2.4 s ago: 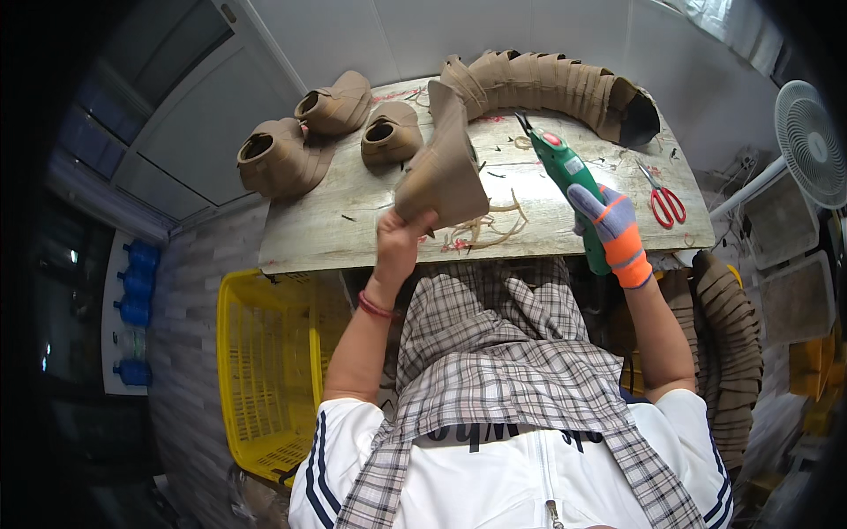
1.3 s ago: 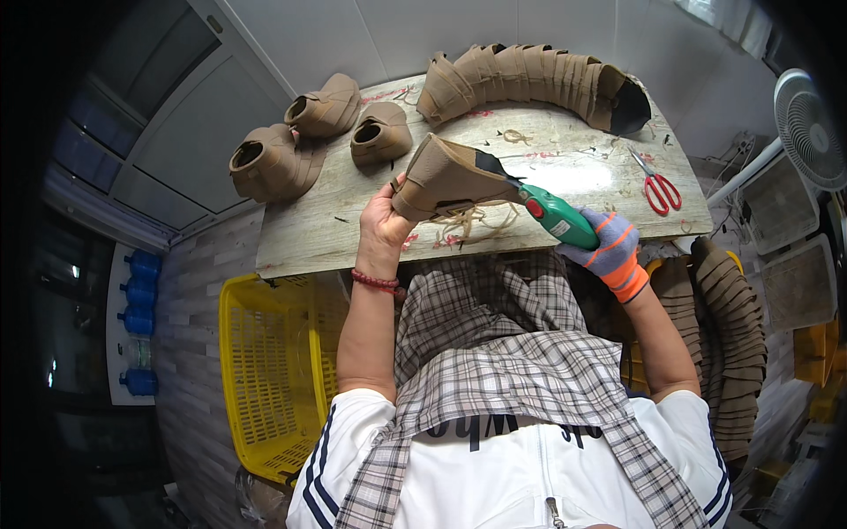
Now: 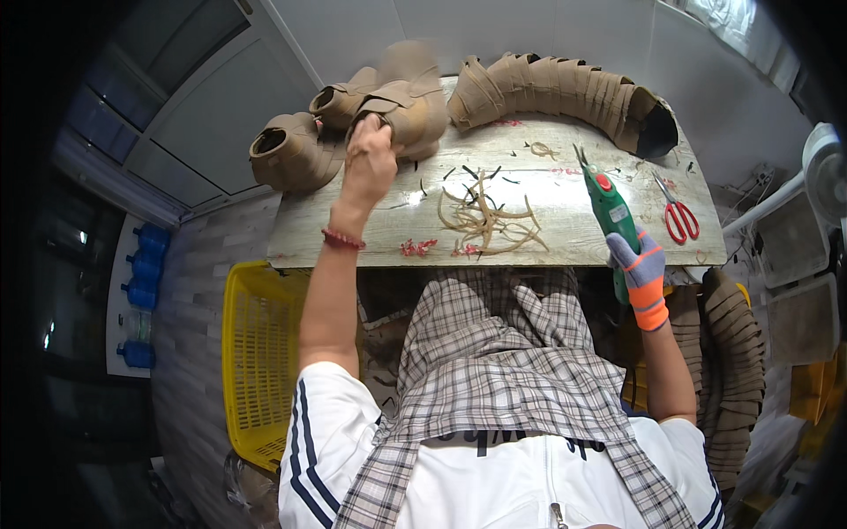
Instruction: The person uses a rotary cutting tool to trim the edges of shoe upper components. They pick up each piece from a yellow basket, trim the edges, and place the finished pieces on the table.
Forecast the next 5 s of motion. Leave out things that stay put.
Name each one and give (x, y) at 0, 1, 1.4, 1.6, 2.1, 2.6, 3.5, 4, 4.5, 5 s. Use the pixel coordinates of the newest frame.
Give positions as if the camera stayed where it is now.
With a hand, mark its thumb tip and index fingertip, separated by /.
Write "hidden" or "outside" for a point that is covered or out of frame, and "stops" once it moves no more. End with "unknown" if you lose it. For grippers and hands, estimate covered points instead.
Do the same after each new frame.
green electric cutter: (610, 212) (604, 212) (577, 211) (571, 222) (594, 244) (603, 260) (574, 259) (581, 267) (572, 262) (580, 216)
brown shoe upper: (472, 95) (476, 100) (456, 141) (448, 154) (462, 192) (475, 198) (493, 186) (493, 189) (506, 181) (511, 170)
left hand: (400, 145)/(395, 137) (485, 133)/(472, 139) (446, 186)/(445, 177) (425, 205)/(426, 193) (389, 188)/(412, 179) (399, 188)/(420, 180) (415, 185)/(442, 173) (404, 186)/(431, 173) (429, 192)/(450, 174) (481, 221)/(484, 204)
right hand: (606, 236)/(609, 232) (600, 233)/(605, 233) (576, 242)/(588, 230) (572, 254)/(585, 237) (593, 273)/(617, 244) (602, 289)/(624, 256) (575, 295)/(592, 255) (589, 296)/(602, 260) (573, 298)/(590, 261) (577, 251)/(585, 234)

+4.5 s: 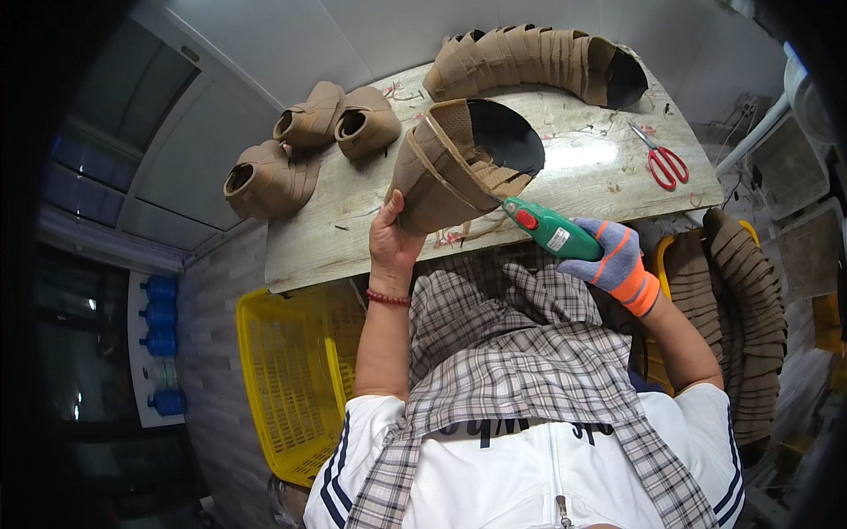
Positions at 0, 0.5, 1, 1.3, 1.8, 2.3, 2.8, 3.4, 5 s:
green electric cutter: (551, 231) (549, 182) (559, 164) (561, 154) (579, 165) (573, 170) (573, 201) (571, 216) (541, 173)
brown shoe upper: (457, 165) (457, 154) (462, 141) (453, 156) (356, 108) (316, 83) (427, 159) (452, 170) (443, 132)
left hand: (392, 191)/(412, 169) (447, 209)/(447, 192) (461, 229)/(463, 221) (433, 237)/(441, 223) (359, 128)/(349, 124) (311, 102)/(312, 95) (366, 158)/(384, 145) (392, 171)/(410, 162) (465, 208)/(460, 196)
right hand: (558, 269)/(570, 227) (552, 220)/(560, 200) (561, 183)/(566, 200) (570, 169)/(574, 190) (588, 183)/(591, 199) (576, 194)/(582, 201) (578, 230)/(597, 194) (579, 246)/(596, 206) (545, 198)/(551, 200)

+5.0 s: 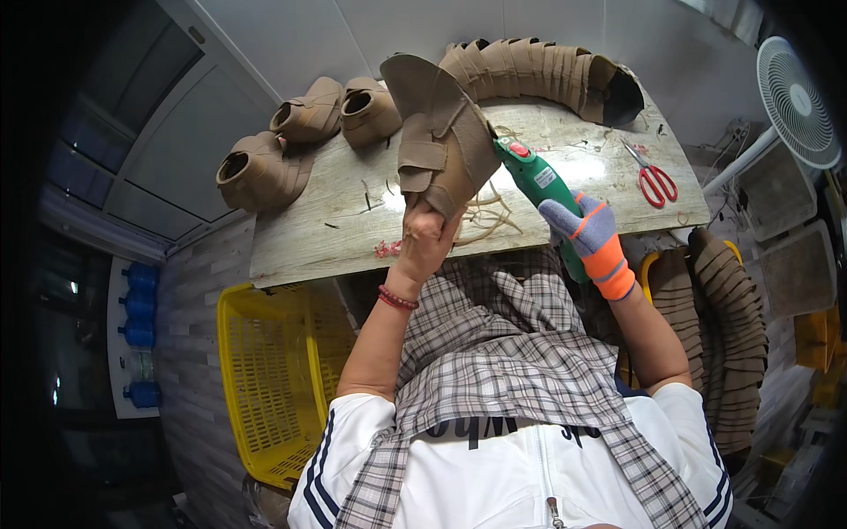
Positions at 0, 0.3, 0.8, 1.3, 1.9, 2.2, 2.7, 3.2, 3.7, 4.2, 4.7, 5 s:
green electric cutter: (539, 183) (545, 173) (591, 172) (602, 181) (589, 182) (593, 192) (557, 220) (564, 245) (561, 251) (549, 250) (529, 246) (519, 231)
brown shoe upper: (443, 136) (458, 150) (361, 79) (375, 79) (368, 88) stops
brown shoe upper: (449, 79) (449, 79) (449, 79) (449, 79) (456, 79) (456, 116) (402, 188) (419, 213) (430, 217) (434, 221) (419, 206) (415, 210)
left hand: (460, 212)/(456, 200) (458, 236)/(456, 229) (372, 123)/(363, 119) (383, 83)/(374, 72) (462, 101)/(453, 99) (450, 137)/(450, 129) (345, 196)/(360, 185) (358, 219)/(368, 210) (370, 219)/(378, 213) (382, 220)/(393, 212) (381, 235)/(390, 214) (397, 246)/(400, 225)
right hand: (541, 207)/(546, 210) (552, 189)/(552, 207) (598, 186)/(597, 208) (608, 198)/(609, 218) (597, 200)/(597, 218) (597, 211)/(598, 226) (561, 251)/(580, 216) (571, 271)/(585, 232) (567, 277)/(581, 238) (558, 279)/(572, 237) (535, 279)/(549, 238) (521, 266)/(533, 235)

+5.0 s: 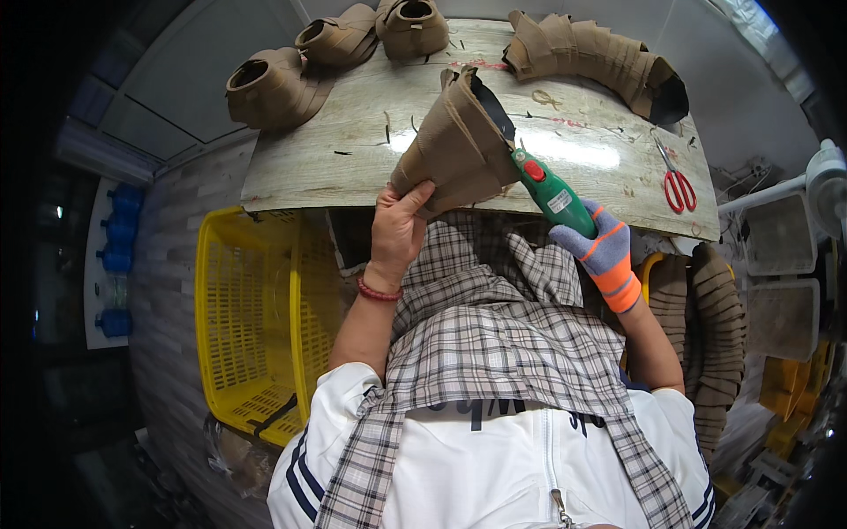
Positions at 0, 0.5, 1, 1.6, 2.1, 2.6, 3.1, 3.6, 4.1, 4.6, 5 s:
green electric cutter: (553, 197) (558, 172) (557, 154) (608, 155) (613, 165) (598, 178) (600, 211) (576, 215) (564, 200) (567, 174) (582, 156)
brown shoe upper: (457, 148) (453, 123) (464, 137) (403, 6) outside (428, 76) (466, 134) (482, 147) (475, 130) (480, 108) (490, 110)
left hand: (424, 185)/(431, 163) (453, 209)/(454, 203) (440, 229)/(454, 212) (403, 71)/(400, 71) outside (351, 67)/(374, 54) (401, 124)/(413, 117) (425, 130)/(441, 123) (445, 148)/(453, 124) (483, 172)/(485, 162) (480, 194)/(488, 185)
right hand: (550, 233)/(565, 205) (556, 201)/(565, 203) (566, 173)/(566, 192) (615, 177)/(611, 191) (614, 189)/(612, 197) (591, 211)/(620, 181) (596, 240)/(623, 206) (577, 245)/(604, 206) (560, 234)/(577, 204) (561, 211)/(576, 191) (584, 182)/(584, 196)

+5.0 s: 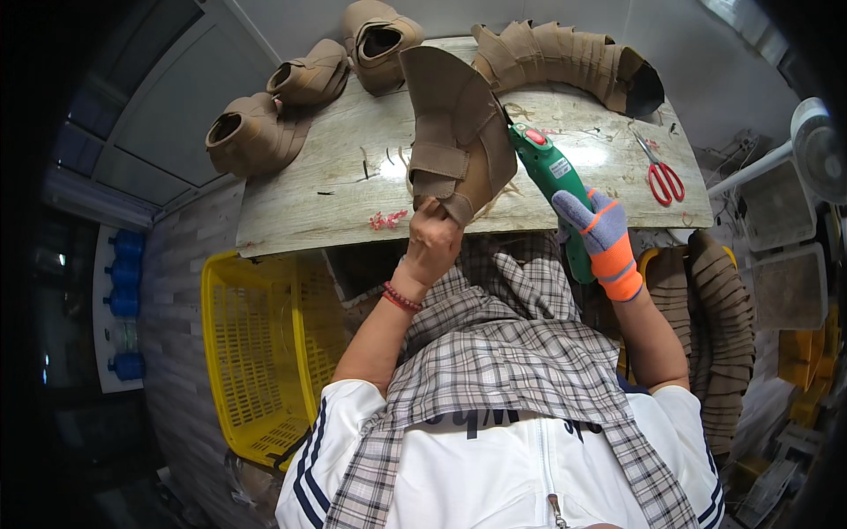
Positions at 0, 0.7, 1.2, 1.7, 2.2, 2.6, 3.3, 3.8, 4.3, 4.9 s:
green electric cutter: (551, 169) (593, 160) (613, 175) (615, 177) (612, 186) (555, 204) (550, 193) (562, 182) (586, 192) (567, 228)
brown shoe upper: (457, 135) (376, 28) (391, 36) (383, 39) stops
brown shoe upper: (494, 58) (494, 58) (494, 58) (494, 58) (482, 58) (455, 137) (468, 143) (472, 143) (433, 169) (420, 183)
left hand: (458, 220)/(464, 211) (387, 99)/(386, 98) (400, 31)/(385, 12) (477, 82)/(473, 83) (486, 98)/(481, 90) (425, 147)/(429, 135) (474, 185)/(472, 170) (459, 221)/(469, 212) (379, 181)/(399, 166) (354, 183)/(376, 173)
right hand: (556, 196)/(560, 209) (600, 179)/(597, 200) (617, 195)/(616, 210) (620, 197)/(617, 210) (608, 208)/(611, 215) (553, 231)/(573, 211) (546, 229)/(560, 215) (567, 206)/(568, 216) (585, 219)/(596, 212) (569, 257)/(590, 219)

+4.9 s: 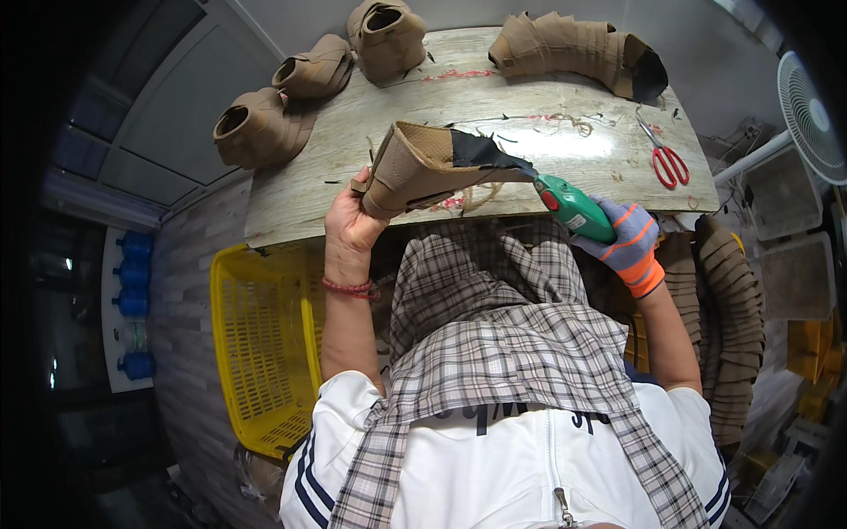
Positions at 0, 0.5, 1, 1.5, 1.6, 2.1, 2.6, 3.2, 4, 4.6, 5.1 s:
green electric cutter: (573, 209) (560, 214) (538, 206) (519, 174) (533, 168) (589, 172) (619, 188) (617, 185) (577, 201) (569, 216) (548, 195)
brown shoe upper: (426, 168) (435, 172) (428, 159) (418, 132) (417, 111) (389, 12) (389, 27) stops
nested brown shoe uppers: (512, 48) (512, 48) (512, 48) (512, 48) (512, 48) (512, 48) (512, 48) (514, 56) (424, 159) (447, 167) (446, 153)
left hand: (361, 170)/(382, 160) (374, 167)/(396, 158) (361, 163)/(386, 146) (411, 179)/(412, 159) (411, 174)/(409, 156) (410, 18)/(382, 4) (407, 8)/outside (506, 65)/(501, 64) (364, 161)/(379, 152) (386, 160)/(407, 153) (418, 195)/(420, 174)
right hand: (576, 238)/(595, 199) (567, 241)/(585, 198) (544, 241)/(561, 194) (523, 213)/(532, 186) (537, 204)/(544, 186) (590, 204)/(596, 194) (613, 211)/(619, 202) (615, 208)/(618, 204) (578, 230)/(600, 192) (574, 248)/(595, 203) (547, 234)/(566, 201)

